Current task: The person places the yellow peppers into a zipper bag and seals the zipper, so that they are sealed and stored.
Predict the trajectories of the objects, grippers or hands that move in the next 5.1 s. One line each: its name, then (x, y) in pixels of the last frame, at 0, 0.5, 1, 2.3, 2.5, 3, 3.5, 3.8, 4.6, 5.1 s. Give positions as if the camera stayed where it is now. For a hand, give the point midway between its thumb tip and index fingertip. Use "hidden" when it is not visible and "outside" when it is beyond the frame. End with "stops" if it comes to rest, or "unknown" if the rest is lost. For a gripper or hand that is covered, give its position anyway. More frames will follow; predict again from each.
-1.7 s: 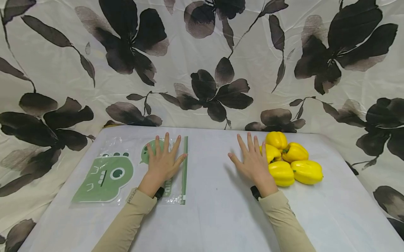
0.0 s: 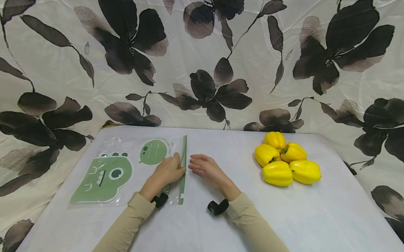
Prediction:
left hand: (176, 166) (174, 163) (173, 174) (173, 182) (173, 183) (173, 174) stops
right hand: (186, 158) (180, 159) (179, 164) (181, 162) (181, 163) (181, 160) (189, 156) (222, 137) (260, 157) (260, 152)

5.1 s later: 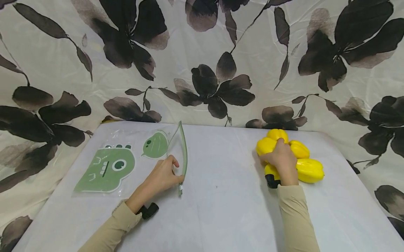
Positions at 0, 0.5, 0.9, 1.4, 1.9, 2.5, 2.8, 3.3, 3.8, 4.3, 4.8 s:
yellow bell pepper: (268, 147) (250, 130) (220, 125) (187, 146) (182, 148) (181, 146) (179, 145) (177, 144) stops
right hand: (262, 150) (245, 131) (214, 127) (184, 146) (179, 150) (180, 147) (179, 147) (178, 146) (178, 144) (178, 145) (190, 139)

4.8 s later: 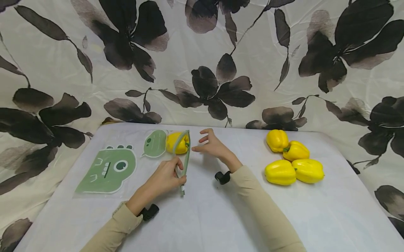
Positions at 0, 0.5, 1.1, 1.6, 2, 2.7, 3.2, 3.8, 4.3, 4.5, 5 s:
yellow bell pepper: (280, 173) (280, 173) (280, 173) (280, 173) (280, 168) (255, 136) (212, 130) (190, 154) (185, 157) (185, 157) (181, 156)
right hand: (191, 140) (242, 134) (278, 169) (276, 172) (275, 167) (250, 137) (209, 130) (187, 153) (184, 157) stops

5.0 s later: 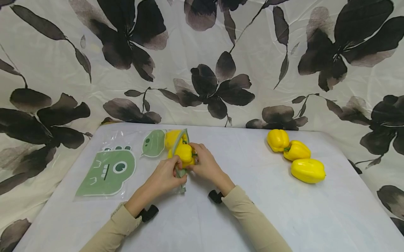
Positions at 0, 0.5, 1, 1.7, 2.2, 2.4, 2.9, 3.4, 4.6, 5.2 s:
yellow bell pepper: (181, 155) (175, 157) (174, 156) (172, 155) (167, 155) stops
yellow bell pepper: (308, 171) (308, 171) (308, 171) (308, 171) (308, 171) (308, 171) (308, 171) (308, 171) (276, 156) (240, 143)
right hand: (182, 155) (176, 155) (177, 157) (176, 156) (187, 155) (200, 152) (271, 143) (308, 167) (280, 156) (246, 143)

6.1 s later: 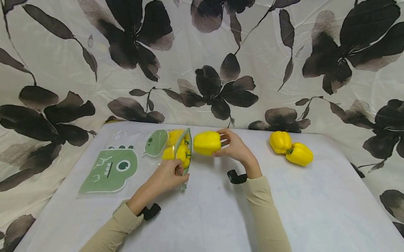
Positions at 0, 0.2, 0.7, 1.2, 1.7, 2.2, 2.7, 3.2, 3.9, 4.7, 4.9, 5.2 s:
yellow bell pepper: (207, 143) (206, 149) (200, 152) (192, 152) (184, 155) (180, 155) (176, 156) (172, 156) (169, 156) stops
right hand: (209, 144) (207, 148) (202, 151) (193, 153) (185, 156) (183, 156) (180, 157) (179, 157) (179, 156) (255, 127) (278, 128) (287, 143)

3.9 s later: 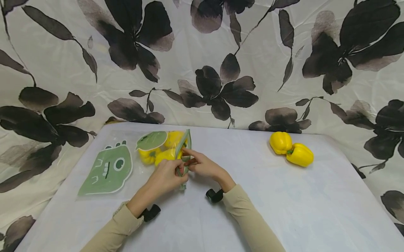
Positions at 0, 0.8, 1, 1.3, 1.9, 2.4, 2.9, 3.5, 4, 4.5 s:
yellow bell pepper: (300, 155) (300, 155) (300, 155) (300, 155) (297, 154) (304, 154) (306, 139) (269, 122) (228, 124) (196, 141)
right hand: (179, 157) (255, 127) (279, 128) (288, 143) (288, 151) (293, 151) (294, 135) (262, 119) (225, 121) (198, 136)

